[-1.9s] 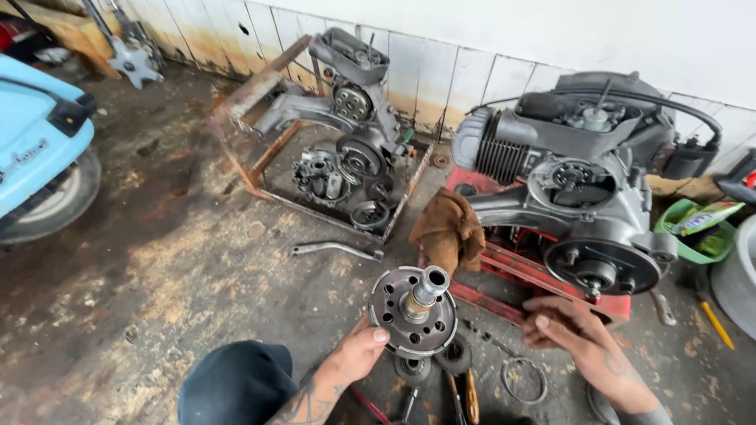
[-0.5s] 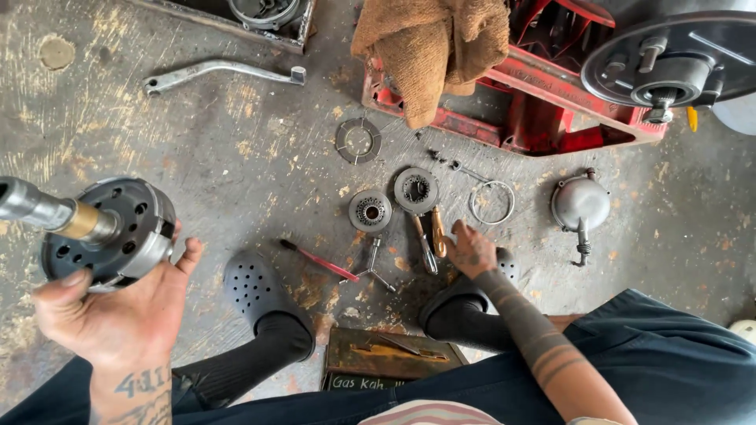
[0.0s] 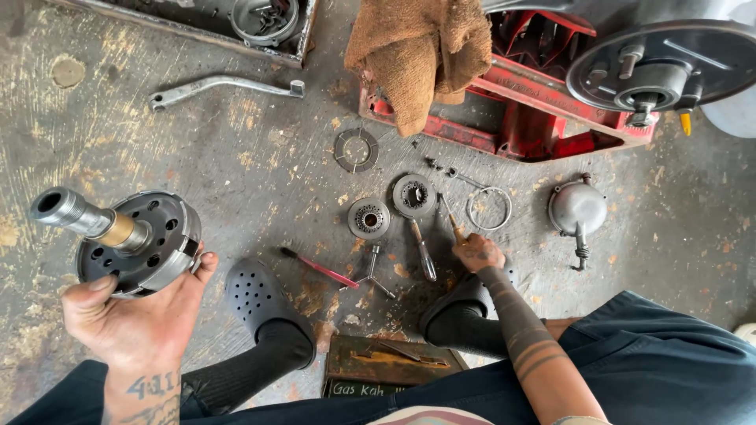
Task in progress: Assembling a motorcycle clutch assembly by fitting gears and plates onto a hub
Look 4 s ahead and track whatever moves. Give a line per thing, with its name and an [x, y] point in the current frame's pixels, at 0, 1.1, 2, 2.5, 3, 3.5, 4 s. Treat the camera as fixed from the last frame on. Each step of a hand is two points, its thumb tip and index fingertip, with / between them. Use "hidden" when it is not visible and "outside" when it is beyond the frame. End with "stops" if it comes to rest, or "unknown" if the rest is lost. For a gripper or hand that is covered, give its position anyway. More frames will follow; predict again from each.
round metal clutch assembly with compressor shaft: [138, 243] [315, 301] [350, 289] [361, 291] [362, 283] [318, 252] [293, 278]
wooden-handled flat screwdriver: [457, 230] outside outside hidden hidden [660, 267] outside
left hand: [104, 275]/[127, 220] [278, 332]/[301, 261] [321, 276]/[341, 269] [352, 282]/[354, 239] [344, 268]/[353, 252] [253, 244]/[286, 239] [290, 305]/[284, 202]
right hand: [457, 249]/[465, 249] [490, 286]/[479, 247] [464, 298]/[438, 266] [471, 300]/[454, 267] [476, 307]/[456, 267] [578, 205]/[553, 191] [429, 340]/[417, 311]

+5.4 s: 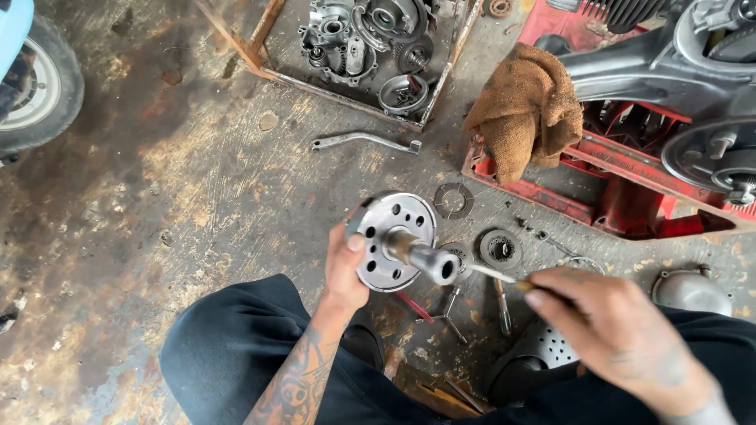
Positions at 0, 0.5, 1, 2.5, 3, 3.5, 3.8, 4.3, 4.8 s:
round metal clutch assembly with compressor shaft: [393, 242] [406, 244] [417, 239] [413, 252] [414, 241] [395, 243] [392, 254] [410, 272] [414, 267]
wooden-handled flat screwdriver: [526, 286] [472, 295] [461, 293] [510, 283] [496, 283] [578, 260] [611, 248] [548, 282] [556, 273]
left hand: [358, 241]/[387, 203] [404, 247]/[409, 198] [435, 256]/[413, 194] [419, 257]/[422, 208] [426, 252]/[417, 202] [369, 244]/[373, 230] [342, 246]/[390, 216] [363, 241]/[425, 234] [370, 236]/[407, 237]
right hand: [538, 306]/[532, 286] [485, 307]/[488, 283] [476, 306]/[479, 288] [498, 287]/[503, 280] [477, 280]/[493, 285] [575, 268]/[584, 260] [617, 269]/[614, 244] [555, 297]/[557, 271] [568, 289]/[572, 265]

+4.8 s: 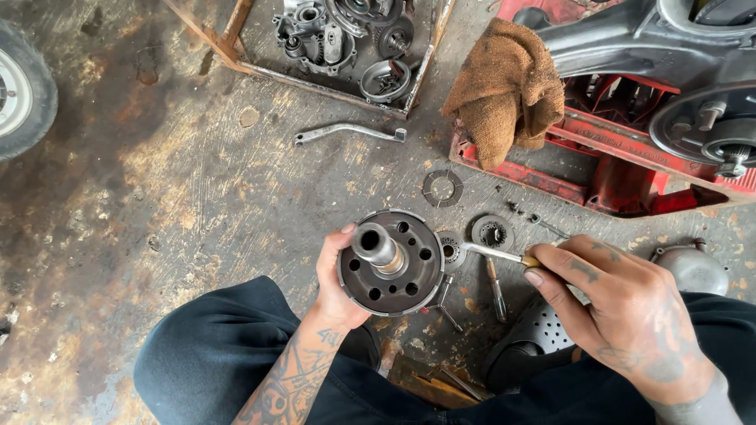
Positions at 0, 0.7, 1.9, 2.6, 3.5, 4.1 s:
round metal clutch assembly with compressor shaft: [390, 262] [410, 271] [394, 287] [347, 247] [378, 225] [495, 246]
wooden-handled flat screwdriver: [529, 261] [503, 272] [575, 230] [564, 282] [560, 306] [560, 306]
left hand: [343, 232]/[381, 231] [379, 241]/[410, 245] [380, 318]/[406, 232] [292, 229]/[340, 214] [330, 213]/[397, 215] [467, 236]/[500, 237]
right hand: [540, 277]/[543, 252] [516, 276]/[514, 252] [572, 248]/[566, 236] [561, 284]/[562, 280] [519, 252]/[526, 241] [652, 287]/[653, 196]

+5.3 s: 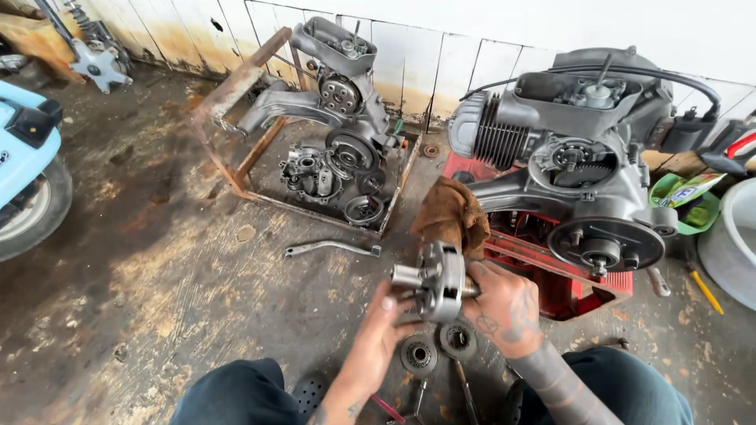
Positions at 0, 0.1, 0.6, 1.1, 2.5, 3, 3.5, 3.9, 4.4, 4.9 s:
round metal clutch assembly with compressor shaft: [441, 281] [434, 291] [406, 316] [410, 309] [417, 299] [421, 293] [423, 293] [413, 344] [416, 311] [410, 292]
left hand: [392, 296]/[401, 262] [390, 293]/[409, 264] [388, 301]/[394, 274] [388, 275]/[402, 271] [408, 270]/[421, 256] [411, 259]/[423, 250] [421, 267]/[425, 244] [425, 303]/[445, 288] [421, 283]/[443, 273] [394, 269]/[415, 253]
right hand: [462, 292]/[471, 281] [457, 287]/[461, 271] [424, 332]/[430, 324] [435, 313]/[441, 306] [437, 319]/[436, 299] [446, 315]/[451, 287] [440, 319]/[445, 309] [414, 397]/[413, 389] [407, 355]/[401, 329] [433, 315]/[436, 287]

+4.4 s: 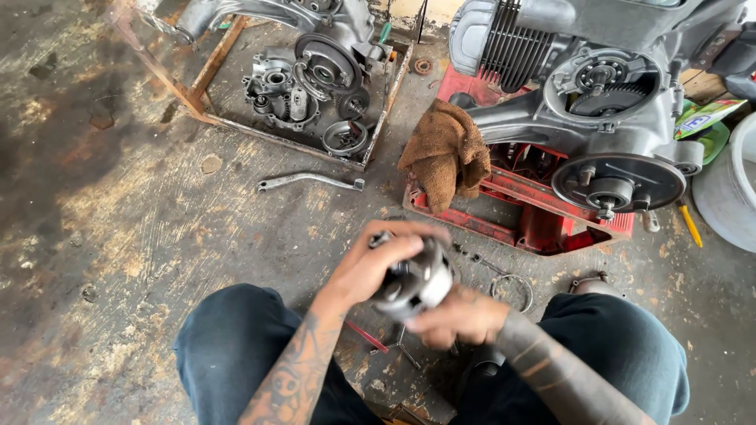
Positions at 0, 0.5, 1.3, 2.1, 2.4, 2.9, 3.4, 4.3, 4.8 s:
round metal clutch assembly with compressor shaft: [411, 275] [402, 250] [415, 256] [416, 260] [407, 306] [414, 268] [431, 251] [426, 287] [428, 291]
left hand: [420, 247]/[445, 234] [385, 225]/[409, 205] [409, 229]/[405, 202] [405, 232]/[416, 214] [424, 284]/[440, 260] [426, 246]/[435, 223] [426, 219]/[429, 202] [439, 248]/[453, 224] [418, 307]/[450, 219]
right hand: [400, 320]/[393, 291] [428, 273]/[432, 242] [435, 279]/[443, 268] [436, 283]/[439, 263] [406, 354]/[409, 340] [418, 305]/[429, 293] [455, 266]/[452, 235] [433, 313]/[428, 275] [437, 311]/[434, 289]

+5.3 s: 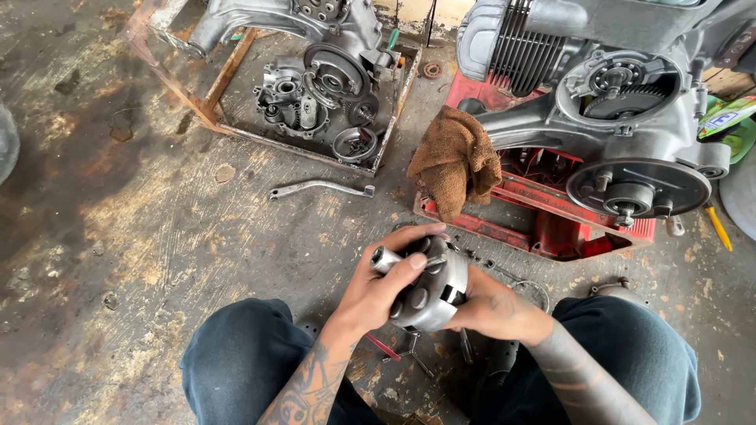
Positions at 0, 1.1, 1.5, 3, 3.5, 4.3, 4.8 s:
round metal clutch assembly with compressor shaft: [428, 283] [422, 264] [421, 291] [429, 292] [443, 293] [441, 278] [471, 255]
left hand: [426, 266]/[444, 230] [405, 243]/[411, 214] [420, 285]/[420, 227] [445, 308]/[420, 245] [465, 315]/[441, 247] [451, 271]/[441, 222] [461, 319]/[432, 209]
right hand: [433, 322]/[435, 294] [445, 283]/[448, 262] [450, 348]/[431, 276] [466, 301]/[431, 268] [486, 275]/[474, 297] [486, 249]/[464, 252] [521, 216]/[498, 216]

